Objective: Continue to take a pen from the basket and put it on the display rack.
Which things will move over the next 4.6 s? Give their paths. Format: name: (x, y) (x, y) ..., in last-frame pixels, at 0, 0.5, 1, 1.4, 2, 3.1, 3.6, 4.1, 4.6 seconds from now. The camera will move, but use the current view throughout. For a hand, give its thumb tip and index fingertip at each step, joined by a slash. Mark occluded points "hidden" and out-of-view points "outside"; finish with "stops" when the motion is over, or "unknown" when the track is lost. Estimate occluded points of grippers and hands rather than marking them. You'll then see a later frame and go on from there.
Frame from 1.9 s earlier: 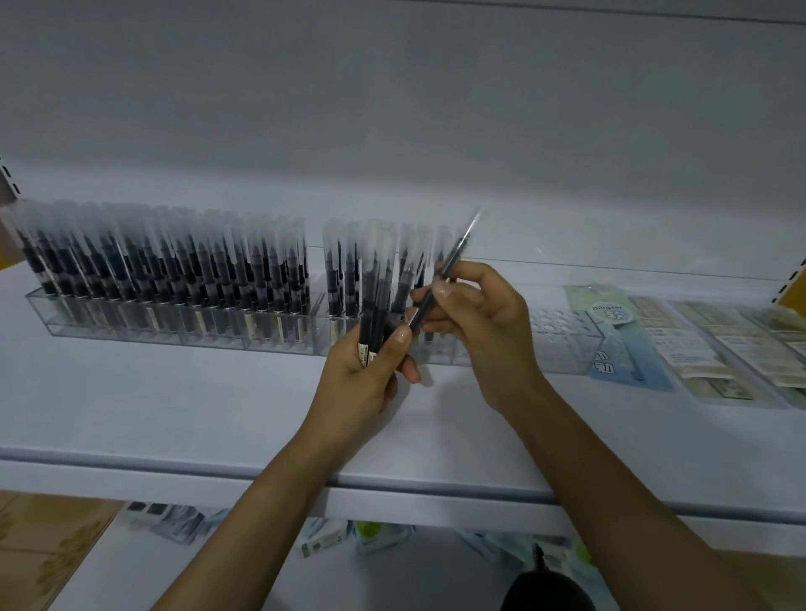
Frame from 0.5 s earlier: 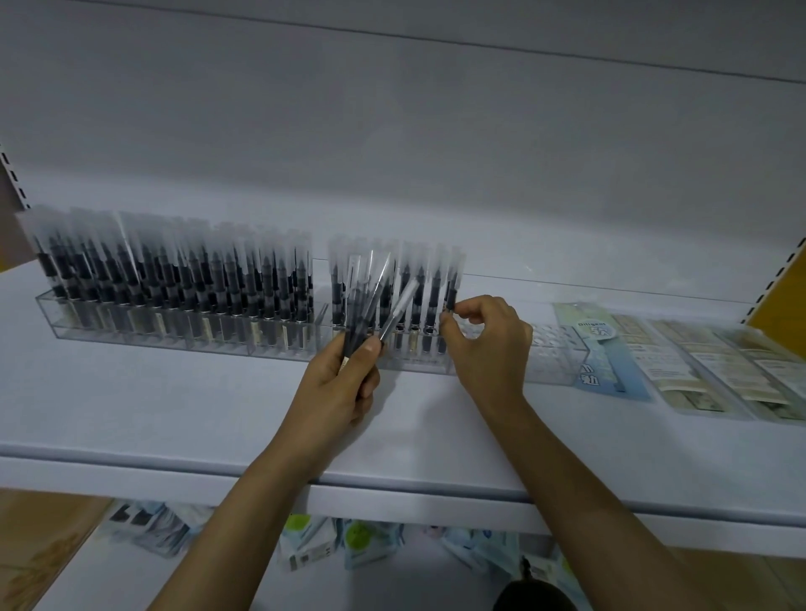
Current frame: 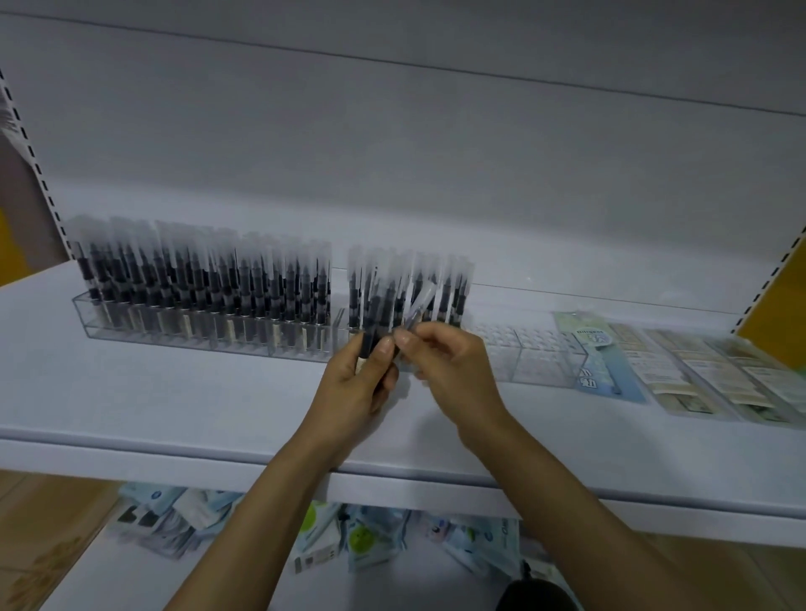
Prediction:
bunch of black pens: (379, 315) (371, 312) (383, 316) (377, 315) (385, 316) (383, 310) (381, 308) (379, 307) (395, 319)
black pen with clear cap: (411, 320) (454, 266) (424, 295) (422, 298) hidden hidden hidden hidden hidden
black pen with clear cap: hidden hidden hidden hidden (404, 316) (448, 281) (436, 301) (443, 304) hidden
left hand: (390, 336)/(403, 354) (366, 323)/(402, 346) (388, 339)/(402, 336) (381, 335)/(399, 330) (389, 339)/(409, 351) (369, 327)/(402, 347) (367, 326)/(401, 347) (367, 328)/(402, 348) (383, 329)/(415, 366)
right hand: (397, 331)/(396, 346) (455, 266)/(468, 248) (416, 309)/(423, 297) (413, 308)/(417, 296) (418, 335)/(409, 342) (445, 273)/(460, 269) (433, 295)/(446, 288) (425, 310)/(439, 309) (394, 343)/(389, 346)

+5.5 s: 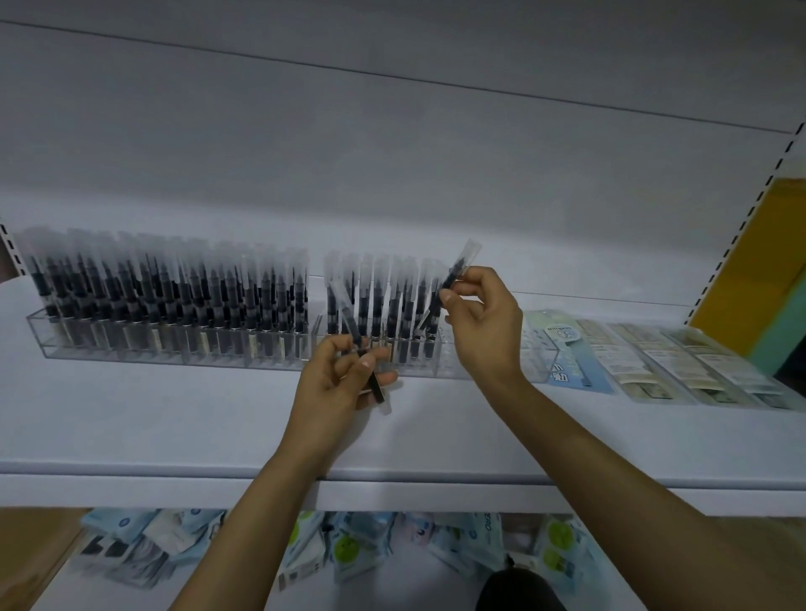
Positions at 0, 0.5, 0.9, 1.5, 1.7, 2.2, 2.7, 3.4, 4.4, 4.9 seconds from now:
black pen with clear cap: (446, 287) (431, 309) (433, 310) hidden hidden hidden hidden hidden hidden hidden
black pen with clear cap: (360, 349) (373, 356) (377, 362) (461, 301) (467, 292) (441, 309) (436, 316) hidden hidden hidden
left hand: (368, 353)/(371, 342) (375, 361)/(376, 346) (380, 362)/(379, 349) (349, 370)/(344, 345) (346, 372)/(319, 344) (337, 379)/(321, 337) (342, 376)/(320, 333) outside outside outside
right hand: (447, 290)/(453, 276) (422, 316)/(426, 307) (418, 318)/(429, 311) (462, 291)/(474, 297) (461, 284)/(478, 294) (433, 304)/(447, 309) (426, 325)/(447, 313) outside outside outside

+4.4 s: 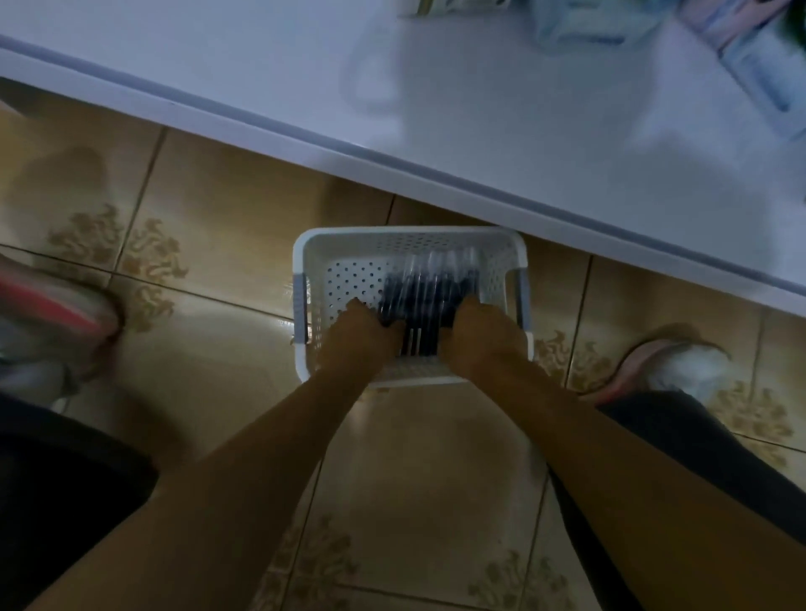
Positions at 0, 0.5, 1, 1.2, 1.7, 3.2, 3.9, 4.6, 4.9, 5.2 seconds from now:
left hand: (401, 321)/(373, 330) (430, 311)/(399, 312) (406, 323)/(404, 335) (414, 319)/(409, 340) unknown
right hand: (449, 327)/(459, 322) (435, 295)/(445, 324) (430, 310)/(435, 340) (443, 312)/(430, 332) unknown

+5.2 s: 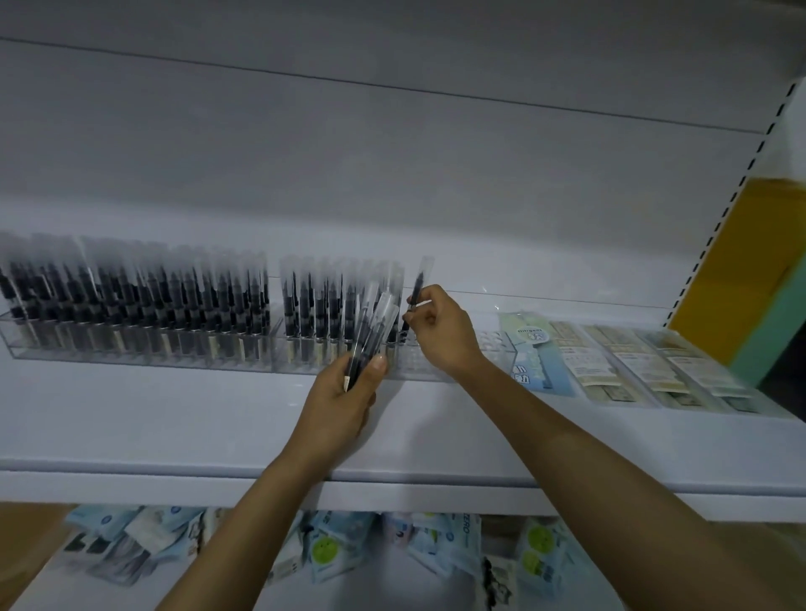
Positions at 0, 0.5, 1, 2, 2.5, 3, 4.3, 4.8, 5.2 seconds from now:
bunch of black pens: (369, 340) (386, 339) (363, 330) (365, 342) (365, 339) (363, 337) (364, 341) stops
black pen with clear cap: hidden hidden hidden (481, 263) (423, 298) (422, 306) stops
black pen with clear cap: hidden hidden hidden hidden hidden hidden (480, 261) (440, 300) (441, 296)
left hand: (381, 353)/(376, 377) (393, 358)/(388, 377) (358, 343)/(378, 369) (369, 358)/(373, 384) stops
right hand: (409, 311)/(411, 305) (408, 313)/(405, 303) (404, 316)/(410, 303) (477, 260)/(478, 246) (416, 304)/(421, 292) (406, 323)/(427, 311) (469, 270)/(465, 254) (435, 314)/(429, 306) (431, 315)/(425, 304)

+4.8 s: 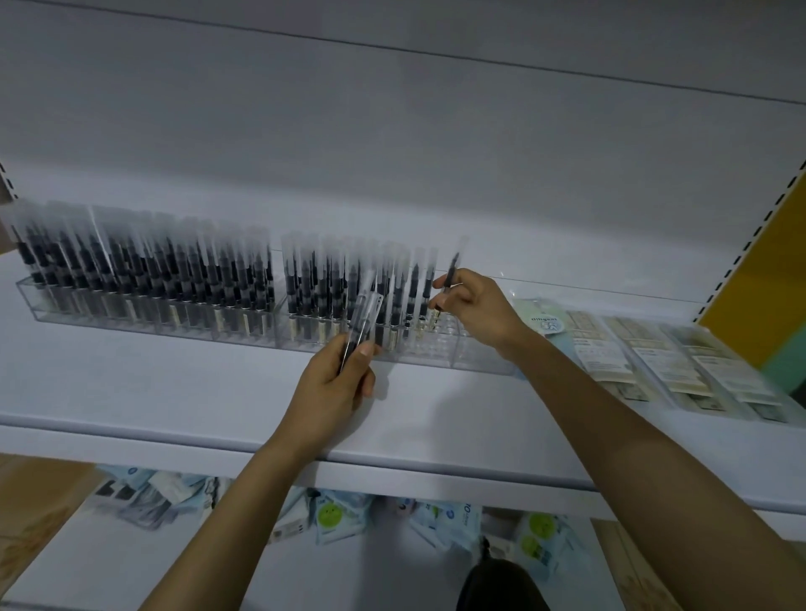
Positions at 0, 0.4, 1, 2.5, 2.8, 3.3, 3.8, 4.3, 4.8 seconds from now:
black pen with clear cap: hidden hidden hidden (470, 269) (487, 270) (461, 283) (456, 293) stops
black pen with clear cap: hidden hidden hidden (371, 335) (368, 337) (368, 335) (373, 339) (382, 353) (381, 342)
left hand: (366, 338)/(376, 359) (367, 340)/(377, 359) (368, 340)/(378, 359) (373, 356)/(385, 358) (380, 364)/(377, 368) (378, 361)/(382, 360) (378, 362)/(387, 353) (384, 368)/(384, 350) (373, 363)/(386, 347)
right hand: (442, 298)/(436, 290) (438, 300)/(432, 288) (432, 315)/(433, 310) (462, 270)/(454, 265) (485, 265)/(481, 265) (448, 298)/(456, 299) (439, 308)/(461, 308) (442, 308)/(449, 304) (465, 292)/(479, 271)

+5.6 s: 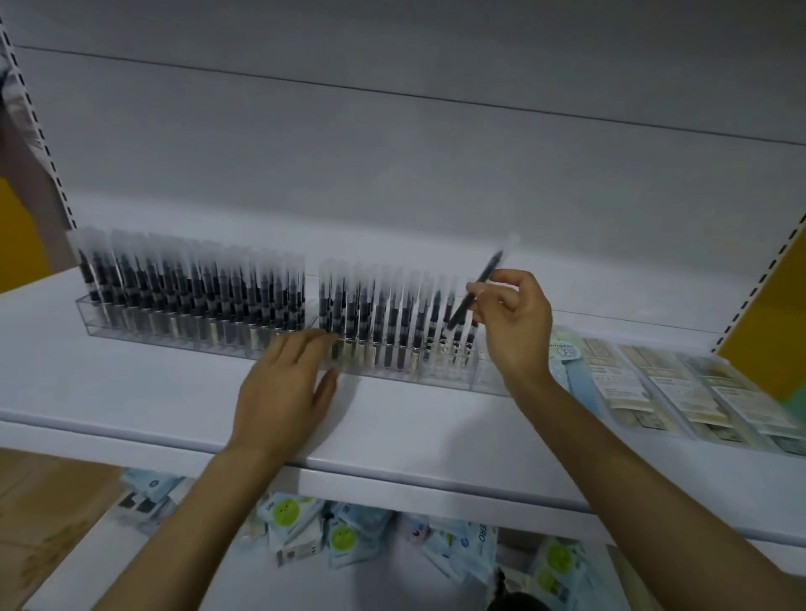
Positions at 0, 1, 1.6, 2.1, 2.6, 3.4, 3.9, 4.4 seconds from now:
black pen with clear cap: (479, 285) (443, 325) hidden hidden hidden hidden hidden hidden
left hand: (332, 367)/(329, 345) (336, 383)/(317, 335) (227, 525)/(208, 468) outside outside outside outside outside
right hand: (480, 287)/(489, 277) (430, 328)/(442, 322) (293, 522)/(299, 509) outside outside outside outside outside

